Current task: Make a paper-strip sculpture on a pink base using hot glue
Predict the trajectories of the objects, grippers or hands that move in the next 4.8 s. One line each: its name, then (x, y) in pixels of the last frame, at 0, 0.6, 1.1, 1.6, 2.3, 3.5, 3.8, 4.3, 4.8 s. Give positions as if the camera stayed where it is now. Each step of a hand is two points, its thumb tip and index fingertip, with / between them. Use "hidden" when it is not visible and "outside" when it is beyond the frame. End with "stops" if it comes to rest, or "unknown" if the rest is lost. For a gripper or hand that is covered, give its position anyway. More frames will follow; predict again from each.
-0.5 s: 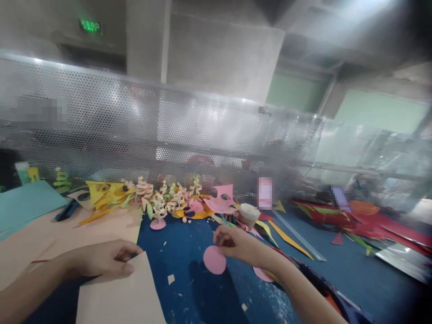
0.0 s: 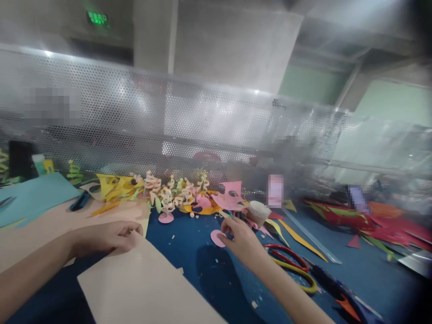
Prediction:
beige paper sheet: (145, 293) (125, 307) (140, 286) (151, 270) (158, 267) (159, 268) (161, 267) (158, 266) (154, 266)
left hand: (132, 251)/(137, 247) (102, 280)/(133, 267) unknown
right hand: (221, 236)/(220, 235) (186, 274)/(178, 279) (215, 225)/(202, 220) (190, 316)/(187, 286) (197, 299)/(191, 308) (216, 292)/(217, 298) (223, 290)/(227, 301) (221, 291)/(229, 296) (206, 292)/(217, 278)

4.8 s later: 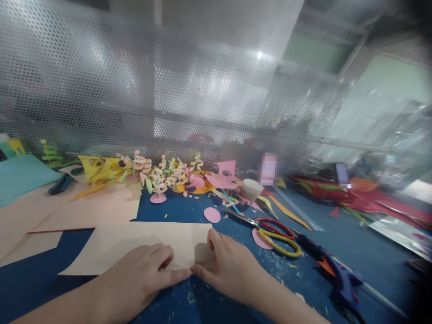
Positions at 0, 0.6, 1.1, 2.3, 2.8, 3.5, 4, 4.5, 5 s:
beige paper sheet: (143, 246) (146, 247) (161, 258) (181, 264) (180, 265) (180, 266) (184, 266) stops
left hand: (162, 278)/(194, 273) (162, 277)/(192, 273) (178, 281)/(200, 280) (176, 296)/(185, 313) (175, 306)/(181, 313) (169, 302)/(185, 315) (131, 317)/(139, 305) (114, 295)/(122, 302) (111, 297)/(116, 302)
right hand: (198, 266)/(209, 252) (232, 262)/(230, 250) (211, 254)/(214, 254) (217, 293)/(213, 295) (196, 297)/(200, 280) (225, 294)/(224, 269) (188, 300)/(180, 301) (181, 293)/(171, 306) (174, 313)/(150, 306)

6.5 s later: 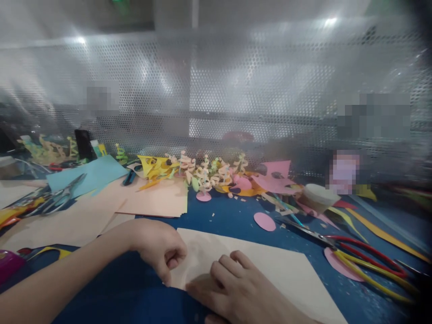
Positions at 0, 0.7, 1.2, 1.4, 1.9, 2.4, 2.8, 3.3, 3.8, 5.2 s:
beige paper sheet: (242, 273) (238, 270) (239, 269) (239, 268) (238, 269) (323, 184) (284, 194) (282, 200) (276, 202) (252, 184)
left hand: (164, 287)/(167, 269) (160, 283)/(166, 272) (157, 274)/(167, 272) (157, 266)/(170, 273) (180, 248)/(188, 259) (218, 140)/(246, 173) (255, 187)/(246, 176) (256, 207)/(258, 197) (258, 192)/(258, 186) (245, 175)/(243, 175)
right hand: outside/(191, 288) outside/(240, 303) outside/(288, 313) outside outside/(241, 277) (401, 160)/(390, 179) (318, 165)/(319, 179) (339, 155)/(318, 177) (310, 175)/(305, 200) (288, 179)/(293, 194)

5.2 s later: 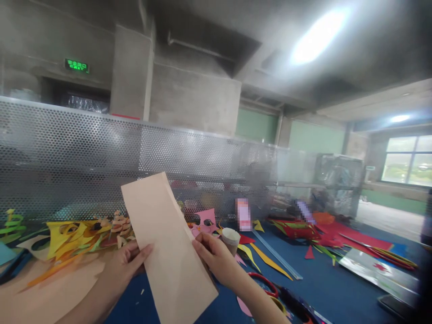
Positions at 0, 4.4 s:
beige paper sheet: (169, 250) (121, 213)
yellow-handled scissors: (278, 304) (189, 265)
left hand: (159, 244)/(164, 241) (113, 214)/(117, 209)
right hand: (193, 240)/(199, 252) (187, 262)/(200, 288)

